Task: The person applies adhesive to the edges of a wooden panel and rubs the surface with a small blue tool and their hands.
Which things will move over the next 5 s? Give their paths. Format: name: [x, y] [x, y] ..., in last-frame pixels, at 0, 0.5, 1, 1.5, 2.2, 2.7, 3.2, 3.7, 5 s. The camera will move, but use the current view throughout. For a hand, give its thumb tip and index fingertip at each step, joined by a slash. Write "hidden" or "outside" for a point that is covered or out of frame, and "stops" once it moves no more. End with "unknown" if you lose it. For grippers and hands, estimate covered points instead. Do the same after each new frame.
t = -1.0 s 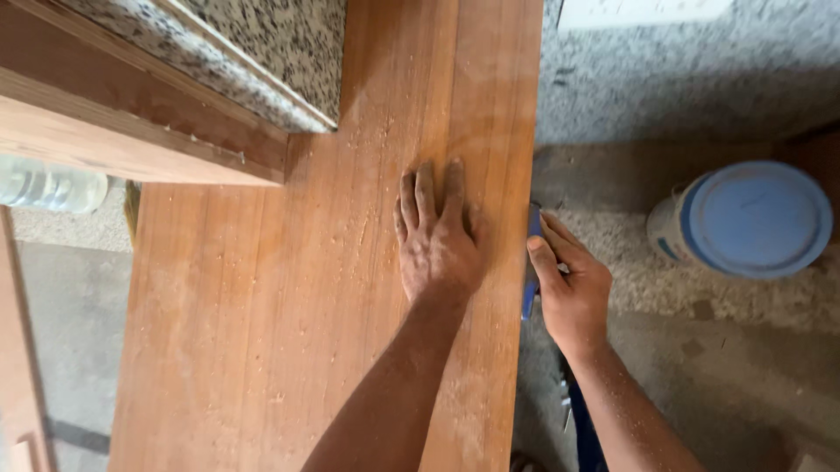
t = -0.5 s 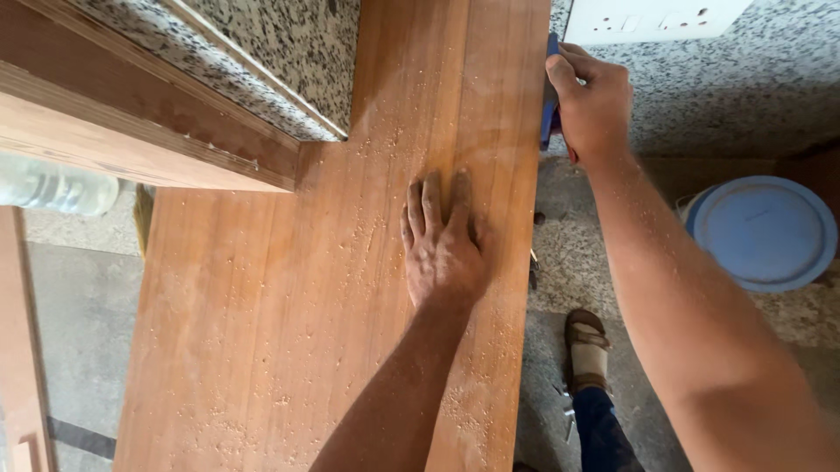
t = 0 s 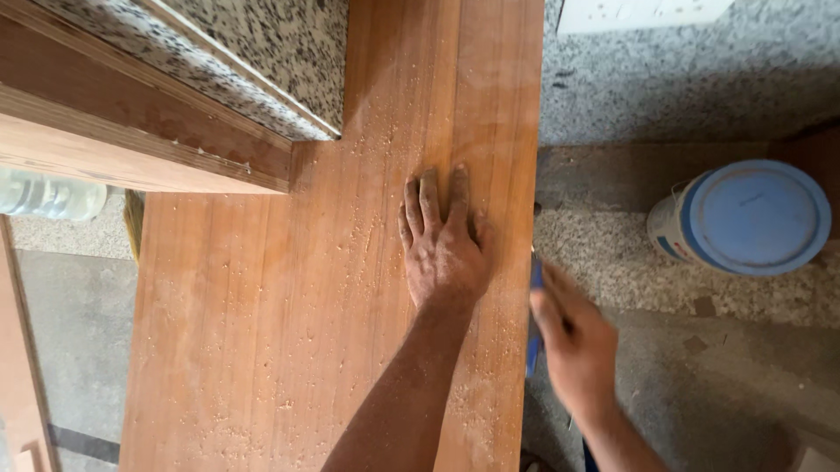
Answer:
small blue hand plane: [537, 316] [540, 123] [533, 316] [537, 118] [532, 205] [533, 130] [538, 207] [543, 158] [542, 72]
left hand: [477, 213]/[456, 166] [476, 215]/[455, 167] [474, 213]/[456, 164] [475, 217]/[456, 168] [470, 213]/[454, 164] [473, 215]/[456, 168] [497, 142]/[489, 97] [501, 149]/[490, 102] [500, 137]/[489, 89]
right hand: [535, 281]/[539, 252] [542, 89]/[548, 70] [535, 272]/[540, 243] [541, 85]/[541, 68] [536, 180]/[534, 157] [533, 102]/[533, 91] [536, 179]/[539, 160] [542, 129]/[547, 106] [546, 47]/[543, 47]

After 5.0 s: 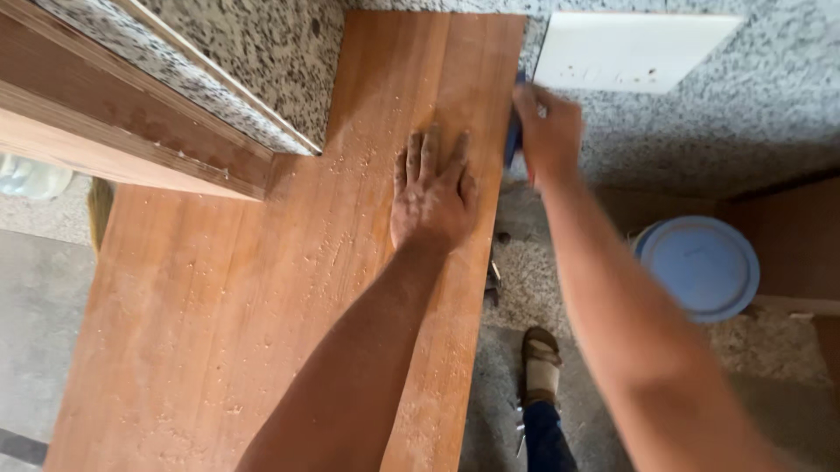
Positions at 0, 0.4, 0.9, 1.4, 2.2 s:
small blue hand plane: [516, 121] [496, 282] [519, 132] [502, 241] [508, 190]
right hand: [520, 100]/[518, 99] [498, 249]/[508, 226] [519, 102]/[517, 97] [502, 208]/[510, 193] [512, 165]/[516, 154]

